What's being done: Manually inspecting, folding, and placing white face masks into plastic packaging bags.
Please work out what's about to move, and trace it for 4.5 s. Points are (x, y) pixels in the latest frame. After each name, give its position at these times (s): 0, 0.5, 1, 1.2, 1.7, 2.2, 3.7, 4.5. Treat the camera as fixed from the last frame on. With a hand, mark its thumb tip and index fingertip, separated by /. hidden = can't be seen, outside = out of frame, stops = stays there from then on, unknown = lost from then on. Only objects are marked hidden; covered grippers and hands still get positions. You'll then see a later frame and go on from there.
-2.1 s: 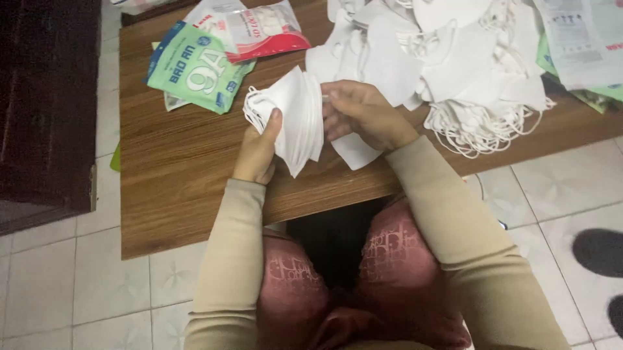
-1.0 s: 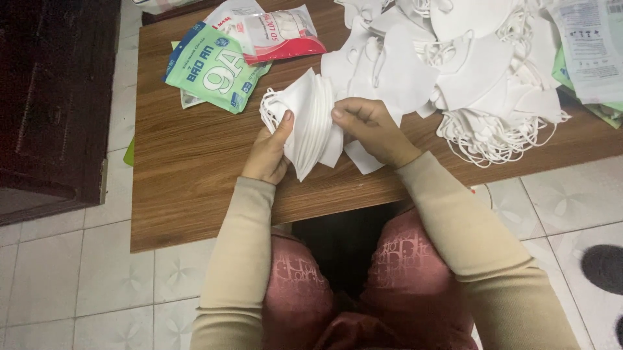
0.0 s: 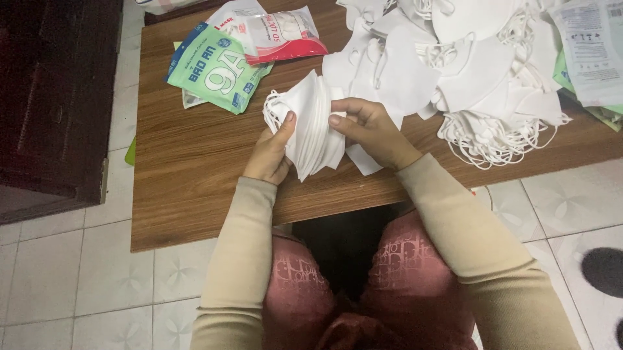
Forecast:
right hand: (331, 119)/(322, 107) (337, 111)/(325, 102) (335, 115)/(332, 79) (338, 109)/(326, 98) (339, 110)/(327, 100) (332, 113)/(325, 99) (334, 111)/(327, 96) (341, 104)/(333, 89)

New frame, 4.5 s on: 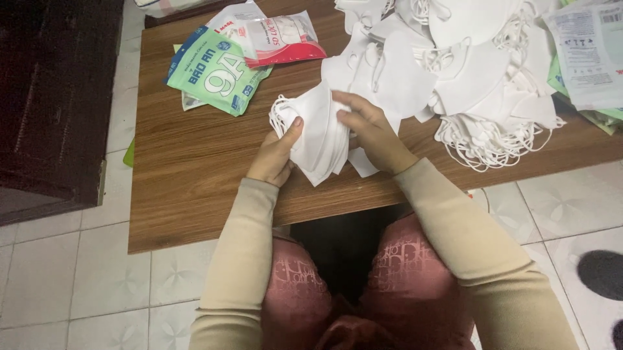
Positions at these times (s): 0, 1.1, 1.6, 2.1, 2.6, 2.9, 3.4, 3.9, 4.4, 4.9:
stack of folded white masks: (313, 131) (251, 97) (190, 101) (190, 97) (209, 94) (281, 93) (344, 51) (297, 113) (313, 130) (295, 100)
clear 9A mask bag with red lettering: (590, 56) (590, 56) (611, 22) outside (293, 140) (262, 133) (291, 135) (275, 144) (270, 127) (296, 104)
left hand: (304, 113)/(312, 121) (238, 102)/(247, 99) (184, 113)/(196, 110) (182, 109)/(195, 109) (200, 98)/(210, 104) (317, 116)/(312, 103) (345, 158)/(338, 147) (317, 135)/(318, 127) (320, 134)/(321, 126) (352, 140)/(350, 145)
right hand: (338, 108)/(331, 93) (620, 36)/outside outside (604, 36)/(608, 10) (334, 160)/(313, 148) (330, 119)/(332, 108) (392, 75)/(384, 72) (316, 133)/(324, 122) (324, 143)/(328, 127) (321, 141)/(327, 133)

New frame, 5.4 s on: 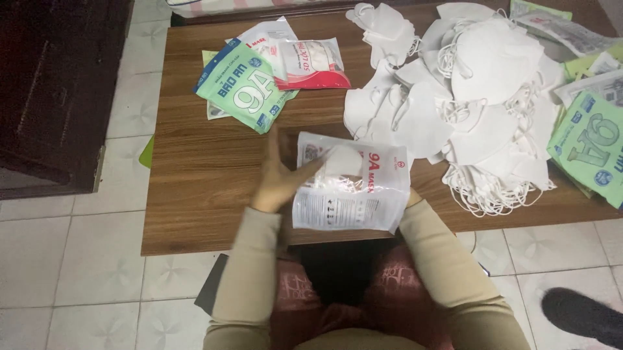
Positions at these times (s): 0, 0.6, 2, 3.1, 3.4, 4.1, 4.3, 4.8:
stack of folded white masks: (341, 169) (287, 51) stops
clear 9A mask bag with red lettering: (350, 183) (297, 48) stops
small stack of white masks: hidden (380, 177) (357, 167) (349, 182) (350, 177) (355, 193) (345, 169) (329, 152)
left hand: (324, 161)/(272, 123) (289, 123)/(275, 123) (340, 163)/(347, 161) (346, 165)/(352, 162) (351, 163)/(357, 160) (354, 169)/(353, 161) (334, 154)/(330, 148) (311, 143)/(309, 139)
right hand: (356, 166)/(364, 154) (400, 151)/(408, 147) (388, 160)/(393, 155) (432, 143)/(439, 139) (410, 137)/(415, 134) (357, 166)/(357, 158) (442, 110)/(450, 97) (489, 75)/(564, 62)

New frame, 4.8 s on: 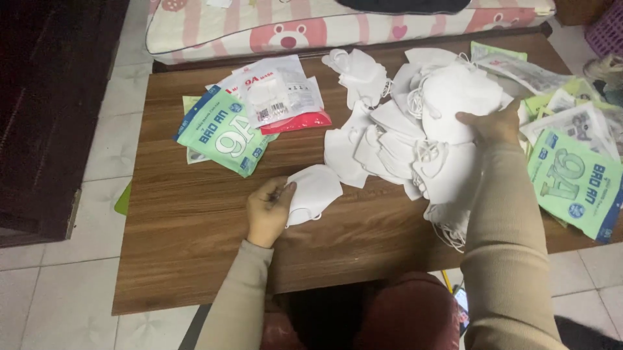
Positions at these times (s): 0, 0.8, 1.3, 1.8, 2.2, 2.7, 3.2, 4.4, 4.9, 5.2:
small stack of white masks: (311, 192) (302, 188) (304, 214) (346, 240) (350, 241) (352, 240) (357, 237) (359, 244) (361, 244) (355, 234)
large bundle of white masks: (459, 102) (464, 84) (374, 200) (358, 191) stops
left hand: (292, 186)/(290, 182) (281, 183)/(279, 177) (287, 197)/(285, 190) (341, 222)/(342, 215) (343, 224)/(347, 214) (346, 225)/(347, 216) (350, 224)/(347, 220) (352, 234)/(355, 226) (356, 237)/(356, 227) (348, 227)/(347, 220)
right hand: (459, 114)/(524, 101) (499, 69)/(533, 56) (392, 186)/(408, 165) (398, 188)/(404, 181) (400, 188)/(405, 182) (392, 191)/(395, 185) (361, 219)/(362, 213) (367, 220)/(371, 210) (366, 230)/(362, 222) (391, 197)/(401, 185)

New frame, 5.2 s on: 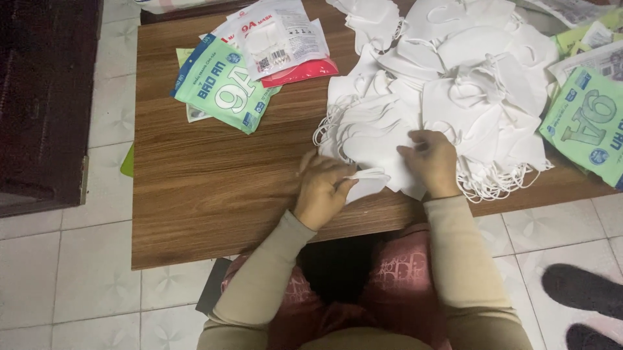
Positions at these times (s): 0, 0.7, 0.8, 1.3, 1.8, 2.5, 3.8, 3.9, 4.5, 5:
right hand: (401, 148)/(412, 135) (395, 150)/(403, 143) (385, 156)/(392, 146) (376, 174)/(375, 165) (404, 151)/(417, 137) (376, 168)/(381, 160) (408, 148)/(415, 141) (409, 146)/(415, 140) (376, 171)/(375, 161) (408, 150)/(418, 138)

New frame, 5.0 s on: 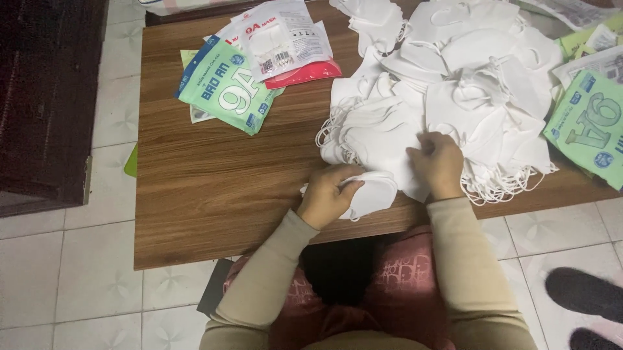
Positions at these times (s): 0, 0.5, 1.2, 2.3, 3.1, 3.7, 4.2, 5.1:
small stack of white masks: (369, 193) (369, 192) (369, 194) (366, 187) (369, 184) (329, 192) (341, 175) (263, 130)
left hand: (362, 179)/(365, 169) (363, 182)/(368, 174) (364, 185)/(368, 176) (358, 176)/(353, 161) (352, 173)/(349, 160) (311, 166)/(320, 167) (319, 221)/(307, 150) (270, 144)/(274, 135)
right hand: (410, 151)/(421, 140) (413, 147)/(418, 144) (404, 155)/(411, 143) (400, 145)/(409, 138) (386, 150)/(380, 143) (365, 183)/(358, 170) (362, 176)/(360, 156) (561, 179)/(562, 169)

